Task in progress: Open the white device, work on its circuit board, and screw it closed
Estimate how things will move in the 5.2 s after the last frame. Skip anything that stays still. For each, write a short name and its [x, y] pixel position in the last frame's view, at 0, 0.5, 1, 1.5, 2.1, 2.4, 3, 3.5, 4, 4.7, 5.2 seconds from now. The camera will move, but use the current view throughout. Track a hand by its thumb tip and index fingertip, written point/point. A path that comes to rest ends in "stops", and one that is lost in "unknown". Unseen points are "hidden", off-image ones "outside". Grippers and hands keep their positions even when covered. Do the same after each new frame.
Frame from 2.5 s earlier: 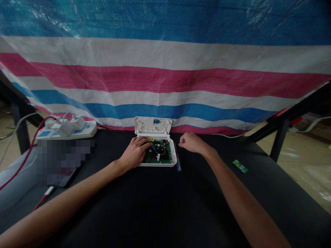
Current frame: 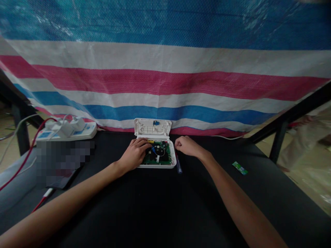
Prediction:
right hand: [177, 147]/[175, 150] [178, 150]/[175, 150] [177, 149]/[175, 150] [178, 150]/[174, 150] [176, 149]/[174, 151] [175, 144]/[170, 144] [172, 145]/[170, 145] [176, 145]/[175, 145] [178, 151]/[176, 150] [178, 144]/[176, 145] [184, 149]/[182, 152]

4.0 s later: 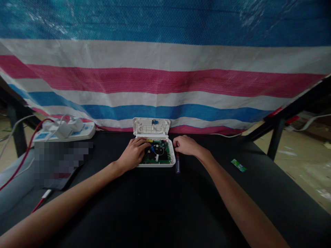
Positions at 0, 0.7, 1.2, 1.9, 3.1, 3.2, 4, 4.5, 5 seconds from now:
right hand: [177, 150]/[175, 149] [177, 143]/[175, 144] [184, 148]/[181, 151] [179, 153]/[176, 153] [184, 151]/[185, 153] [185, 151]/[186, 153] [183, 158]/[187, 160] [184, 154]/[185, 154] [186, 153]/[184, 153]

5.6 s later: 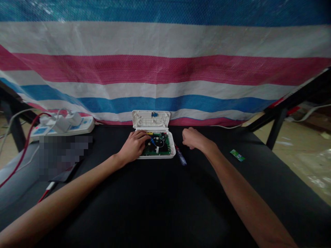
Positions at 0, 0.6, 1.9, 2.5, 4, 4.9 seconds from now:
left hand: [145, 141]/[152, 139] [145, 142]/[152, 139] [145, 141]/[152, 139] [144, 139]/[151, 136] [136, 121]/[140, 112] [143, 126]/[152, 114]
right hand: [187, 143]/[185, 144] [185, 139]/[184, 140] [175, 146]/[181, 151] [174, 134]/[176, 139] [171, 123]/[173, 129] [153, 143]/[156, 142]

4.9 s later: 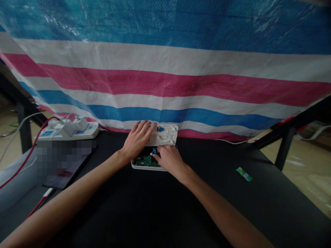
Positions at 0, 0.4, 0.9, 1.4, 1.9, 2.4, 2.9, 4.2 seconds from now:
blue connector with thin white cable: [155, 152] [157, 154] [168, 137] [165, 131] [165, 131] [164, 130] [164, 130] [162, 142]
right hand: [155, 154]/[158, 153] [160, 156]/[160, 156] [170, 139]/[170, 140] [169, 136]/[168, 137] [169, 134]/[169, 138] [169, 132]/[169, 134] [169, 132]/[169, 134] [162, 145]/[162, 141]

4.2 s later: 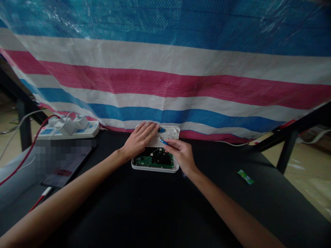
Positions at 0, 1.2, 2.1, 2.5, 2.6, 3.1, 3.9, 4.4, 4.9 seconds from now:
blue connector with thin white cable: [163, 142] [166, 132] [164, 131] [164, 131] [164, 129] [164, 130] [163, 130] [164, 131] hidden
left hand: [145, 137]/[160, 127] [144, 138]/[160, 127] [145, 138]/[159, 127] [145, 138]/[159, 126] [145, 138]/[159, 127] [146, 138]/[159, 126] [145, 138]/[160, 126] [146, 138]/[159, 128] [148, 140]/[151, 139]
right hand: [163, 145]/[163, 141] [172, 136]/[169, 134] [169, 131]/[167, 133] [169, 131]/[167, 132] [169, 131]/[167, 132] [169, 131]/[167, 131] [168, 132]/[164, 131] [169, 132]/[170, 121] [172, 145]/[170, 139]

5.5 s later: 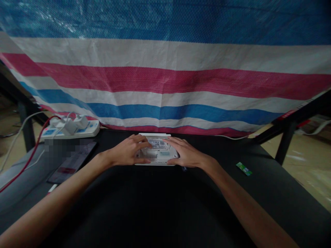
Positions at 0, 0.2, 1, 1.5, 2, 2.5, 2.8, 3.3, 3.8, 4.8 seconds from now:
left hand: [149, 163]/[152, 149] [146, 165]/[154, 142] [145, 166]/[152, 144] [145, 164]/[151, 143] [146, 166]/[153, 142] [144, 164]/[152, 141] [142, 161]/[149, 140] stops
right hand: [167, 164]/[162, 141] [167, 165]/[160, 140] [166, 167]/[160, 140] [165, 165]/[159, 140] [165, 165]/[160, 141] [164, 165]/[161, 140] [164, 158]/[160, 142] unknown

